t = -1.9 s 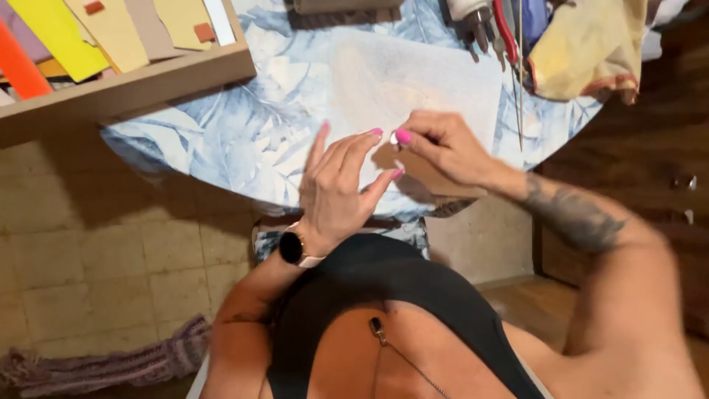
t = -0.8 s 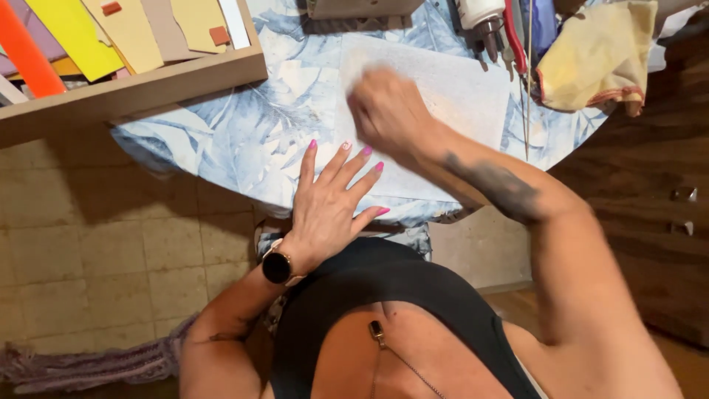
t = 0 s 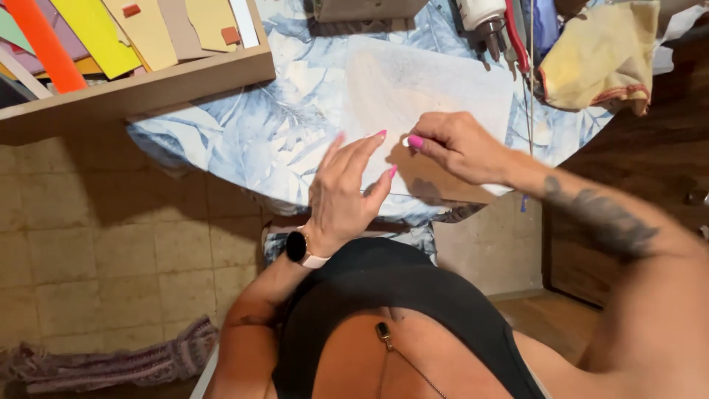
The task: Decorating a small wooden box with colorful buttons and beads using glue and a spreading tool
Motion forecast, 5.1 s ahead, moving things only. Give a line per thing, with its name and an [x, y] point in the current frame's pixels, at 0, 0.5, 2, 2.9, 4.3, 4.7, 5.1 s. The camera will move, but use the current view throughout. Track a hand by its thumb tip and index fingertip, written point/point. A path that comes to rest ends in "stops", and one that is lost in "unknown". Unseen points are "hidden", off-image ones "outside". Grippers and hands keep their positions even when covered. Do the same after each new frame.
small white mosaic tile piece: [405, 142] [398, 145] [395, 152] [406, 143] [393, 153] hidden hidden
left hand: [393, 172]/[386, 136] [398, 154]/[401, 136] [390, 165]/[387, 127] [399, 156]/[406, 134] [393, 163]/[398, 135] [374, 185]/[376, 159] [380, 190]/[377, 161]
right hand: [410, 142]/[415, 152] [402, 144]/[409, 171] [406, 153]/[399, 159] [420, 143]/[414, 161] [391, 151]/[402, 169] [344, 69]/[363, 77] [364, 135]/[377, 136]

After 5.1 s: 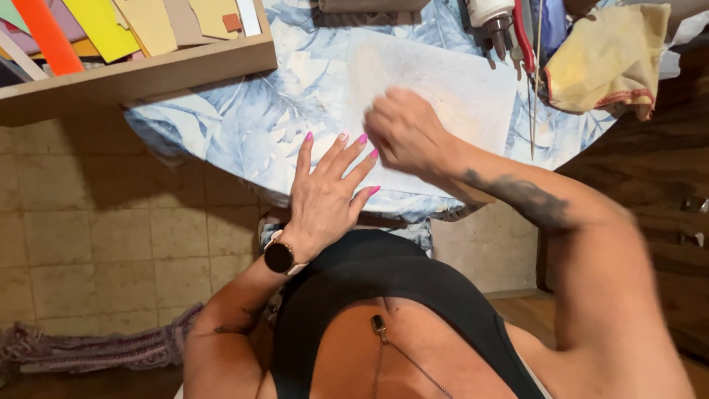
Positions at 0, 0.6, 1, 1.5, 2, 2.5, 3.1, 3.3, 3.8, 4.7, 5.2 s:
small white mosaic tile piece: hidden hidden [435, 103] [443, 24] [416, 5] [409, 6] [409, 7] [409, 7] [415, 4] hidden hidden
white glue bottle with brown nozzle: [491, 13] [491, 13] [491, 13] outside outside outside outside outside outside outside outside
left hand: [379, 185]/[376, 156] [428, 158]/[428, 148] [438, 108]/[437, 109] [452, 30]/[439, 7] [419, 9]/outside [412, 10]/outside [414, 10]/outside [416, 8]/outside [421, 8]/outside outside outside/[359, 3]
right hand: [364, 129]/[377, 131] [436, 151]/[452, 150] [445, 109]/[458, 105] outside outside outside outside outside [545, 22]/outside outside outside

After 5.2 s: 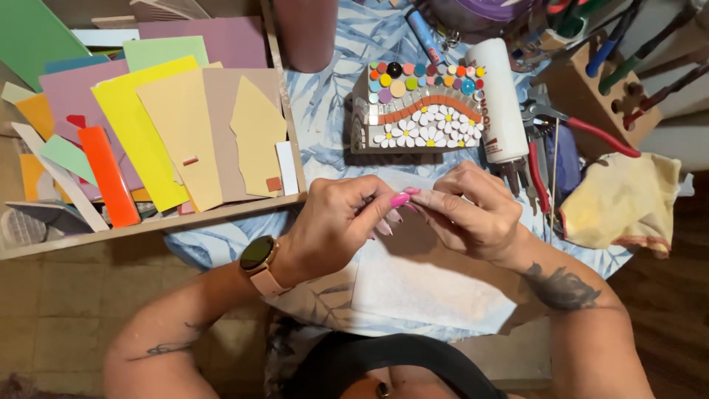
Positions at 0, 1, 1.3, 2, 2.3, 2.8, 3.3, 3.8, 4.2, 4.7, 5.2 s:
long wooden skewer: [554, 183] [554, 183] [554, 183] [554, 183] [554, 183] [554, 183] [554, 183] [620, 223] [600, 198] [561, 79] [545, 112]
left hand: [396, 192]/[398, 211] [362, 182]/[361, 123] [361, 182]/[361, 123] [360, 185]/[361, 125] [360, 185]/[359, 123] [365, 180]/[359, 124] [375, 182]/[382, 132] [375, 183]/[371, 132] [436, 204]/[422, 208] [398, 172]/[355, 113] [403, 177]/[360, 115]
right hand: [415, 195]/[413, 197] [394, 132]/[390, 130] [389, 132]/[387, 130] [398, 139]/[391, 135] [396, 139]/[392, 132] [529, 116]/[527, 99] [587, 195]/[586, 188] [669, 179]/[669, 188] [615, 181]/outside [472, 119]/[466, 116] [446, 117]/[437, 117]

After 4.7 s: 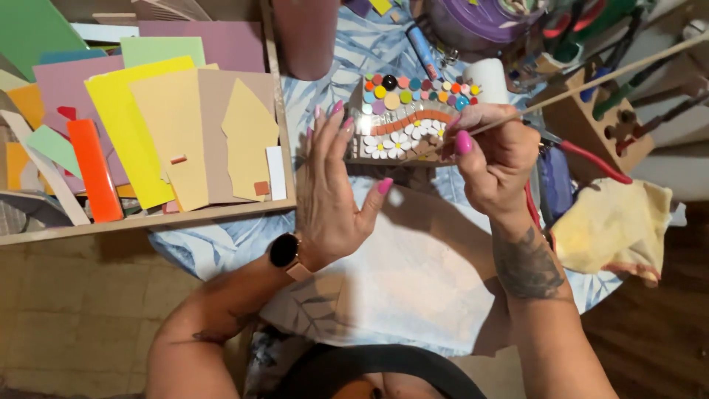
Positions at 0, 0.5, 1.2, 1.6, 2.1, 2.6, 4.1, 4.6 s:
long wooden skewer: [554, 100] [538, 132] [534, 133] [534, 136] [533, 138] [532, 143] [543, 130] [588, 99]
left hand: [387, 182]/[347, 121] [394, 187]/[354, 123] [398, 190]/[357, 124] [396, 191]/[352, 125] [394, 190]/[360, 131] [395, 189]/[360, 131] [393, 190]/[355, 131] [364, 178]/[336, 134]
right hand: [465, 134]/[459, 131] [438, 130]/[430, 130] [432, 132]/[425, 130] [434, 133]/[426, 130] [425, 138]/[419, 135] [423, 140]/[416, 137] [453, 125]/[448, 122] [557, 97]/[547, 97]

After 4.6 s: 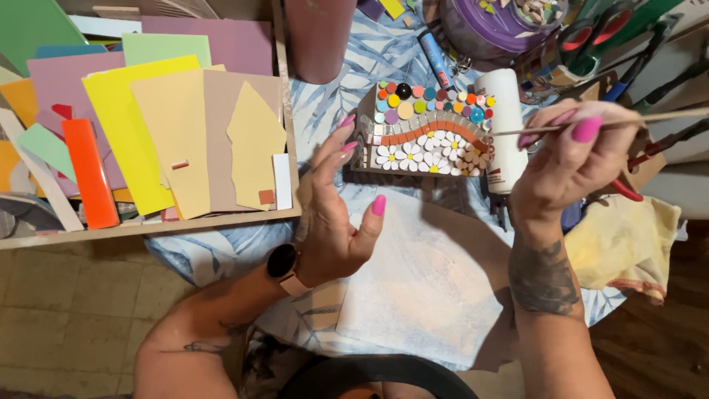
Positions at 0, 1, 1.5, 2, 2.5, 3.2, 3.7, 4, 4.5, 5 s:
long wooden skewer: [615, 122] [565, 160] [563, 147] [555, 139] [558, 139] [568, 137] [579, 134] [576, 136] [575, 129] [573, 142]
left hand: [377, 195]/[349, 150] [382, 191]/[374, 157] [384, 190]/[373, 156] [384, 191]/[372, 157] [385, 190]/[373, 156] [417, 202]/[394, 147] [416, 201]/[398, 148] [414, 202]/[397, 147] stops
right hand: [582, 118]/[570, 118] [457, 149]/[447, 149] [454, 143]/[443, 141] [457, 142]/[444, 143] [454, 141]/[442, 139] [460, 142]/[449, 145] stops

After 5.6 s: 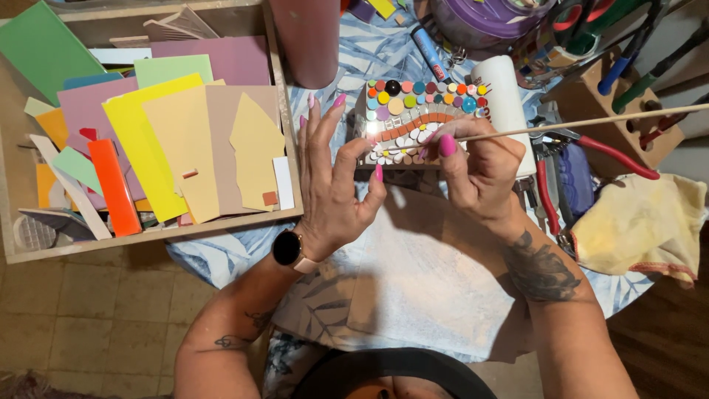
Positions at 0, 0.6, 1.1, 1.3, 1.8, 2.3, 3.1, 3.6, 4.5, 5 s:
small white mosaic tile piece: [377, 147] [377, 148] [380, 147] [378, 152] [413, 202] [474, 318] [450, 291] [457, 311] hidden hidden
long wooden skewer: [548, 127] [553, 126] [569, 128] [603, 136] [515, 238] [549, 322] stops
left hand: [375, 170]/[369, 145] [374, 163]/[370, 149] [373, 161]/[372, 150] [372, 165]/[372, 159] [399, 204]/[399, 200] [463, 318]/[457, 309] [449, 307]/[461, 296] [461, 343]/[473, 332] [429, 293]/[436, 279] [466, 298]/[473, 287]
right hand: [446, 138]/[434, 139] [450, 138]/[437, 138] [459, 137]/[445, 138] [514, 135]/[492, 132] [541, 301]/[556, 309] [501, 309]/[466, 277] [445, 286]/[446, 279] [451, 301]/[453, 300] [589, 277]/[592, 279] [494, 279]/[474, 291]

